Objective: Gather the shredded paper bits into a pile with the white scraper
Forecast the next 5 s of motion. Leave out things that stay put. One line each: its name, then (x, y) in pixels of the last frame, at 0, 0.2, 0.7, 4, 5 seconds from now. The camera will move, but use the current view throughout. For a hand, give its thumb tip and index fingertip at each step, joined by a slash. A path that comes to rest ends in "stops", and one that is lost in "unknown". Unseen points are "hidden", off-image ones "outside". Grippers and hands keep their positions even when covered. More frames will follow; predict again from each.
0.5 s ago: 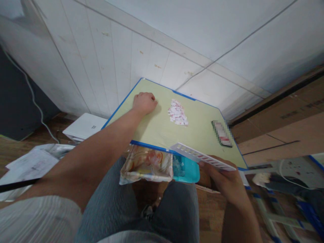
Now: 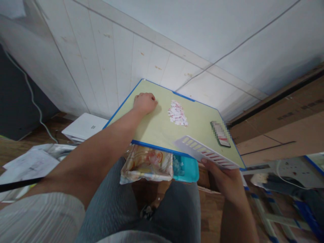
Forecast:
white slotted plastic scraper: (207, 153) (211, 153) (209, 150) (197, 110) (198, 103)
left hand: (154, 102)/(154, 101) (154, 102)/(154, 101) (153, 97)/(156, 97) (164, 97)/(164, 97) (165, 96)/(164, 97)
right hand: (201, 159)/(199, 156) (207, 160)/(206, 154) (206, 155)/(205, 155) (182, 128)/(189, 135) (184, 116)/(186, 121)

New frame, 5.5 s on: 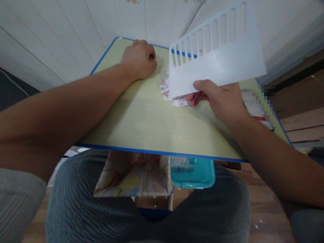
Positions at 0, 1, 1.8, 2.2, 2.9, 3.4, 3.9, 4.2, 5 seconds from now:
white slotted plastic scraper: (217, 55) (203, 67) (200, 78) (193, 90) (186, 107) (184, 111) (227, 54) (206, 67) (201, 73)
small white paper scrap: hidden (166, 111) (177, 126) (181, 136) (186, 151) hidden hidden hidden hidden
right hand: (184, 78)/(191, 93) (180, 99)/(189, 109) (193, 105)/(198, 111) (194, 113)/(198, 116) (194, 127)/(199, 129) (196, 132)/(199, 132) (194, 82)/(199, 102) (182, 91)/(194, 108) (178, 99)/(191, 113)

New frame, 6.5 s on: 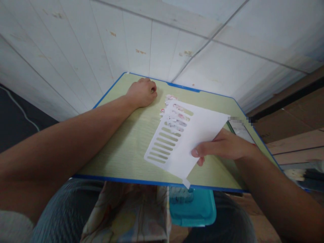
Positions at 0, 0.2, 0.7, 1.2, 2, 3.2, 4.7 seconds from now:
white slotted plastic scraper: (183, 136) (184, 136) (184, 148) (196, 114) (239, 91) (217, 93) (206, 104)
small white paper scrap: (186, 184) (187, 184) (190, 191) hidden hidden hidden hidden
right hand: (189, 158)/(192, 156) (190, 159)/(193, 156) (192, 167)/(190, 161) (187, 133)/(194, 139) (206, 105)/(211, 117) (199, 108)/(202, 116) (187, 118)/(192, 132)

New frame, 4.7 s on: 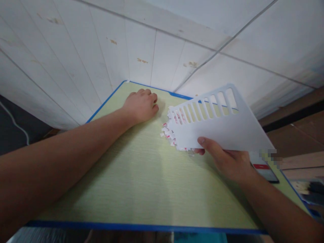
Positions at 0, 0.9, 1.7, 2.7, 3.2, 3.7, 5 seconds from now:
white slotted plastic scraper: (218, 123) (214, 121) (199, 145) (200, 141) (192, 152) (188, 163) (210, 124)
right hand: (196, 138)/(201, 154) (193, 137)/(197, 154) (179, 177)/(187, 188) (181, 164)/(190, 184) (176, 184)/(183, 205) (172, 203)/(178, 216) (194, 138)/(201, 155)

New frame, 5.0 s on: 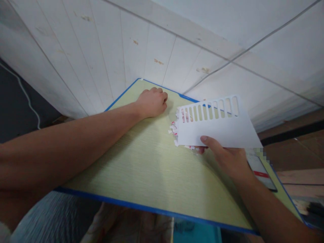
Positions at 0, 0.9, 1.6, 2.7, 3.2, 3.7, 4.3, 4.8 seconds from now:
white slotted plastic scraper: (217, 126) (217, 126) (222, 128) (226, 127) (206, 139) (198, 153) (203, 153) (197, 165)
paper scrap with red mark: hidden hidden hidden (185, 154) (193, 192) (201, 205) (208, 211) (209, 222)
small white paper scrap: (177, 143) (177, 148) (182, 156) (176, 151) hidden hidden hidden hidden
right hand: (200, 137)/(205, 154) (197, 138)/(205, 154) (202, 142)/(212, 157) (204, 141)/(214, 156) (200, 157)/(207, 161) (201, 176)/(203, 174) (205, 174)/(205, 170) (203, 183)/(207, 182)

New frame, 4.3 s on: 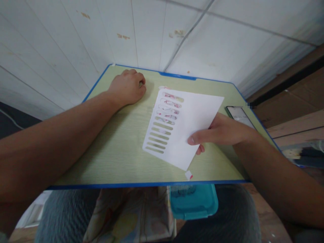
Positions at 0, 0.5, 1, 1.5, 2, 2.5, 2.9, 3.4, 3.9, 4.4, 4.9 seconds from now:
white slotted plastic scraper: (181, 127) (178, 139) (179, 118) (187, 97) (184, 103) (181, 106) (181, 125) (184, 125) (180, 136) (180, 142) (209, 86)
paper scrap with red mark: (189, 175) (192, 184) hidden hidden hidden hidden hidden hidden hidden hidden hidden
small white paper scrap: hidden hidden hidden (161, 131) (167, 145) (166, 151) (183, 171) (189, 176) (192, 181) hidden hidden
left hand: (145, 85)/(145, 85) (143, 84)/(144, 86) (143, 85)/(144, 85) (144, 88)/(145, 85) (143, 85)/(143, 82) (148, 88)/(145, 78) (148, 88)/(144, 81) (148, 88)/(144, 83) stops
right hand: (183, 145)/(187, 142) (184, 153)/(190, 152) (177, 138)/(185, 140) (172, 115)/(184, 128) (175, 123)/(184, 130) (174, 130)/(181, 133) (183, 144)/(184, 140) (188, 145)/(190, 142) (187, 151)/(186, 147) (190, 158)/(185, 153) (193, 99)/(197, 104)

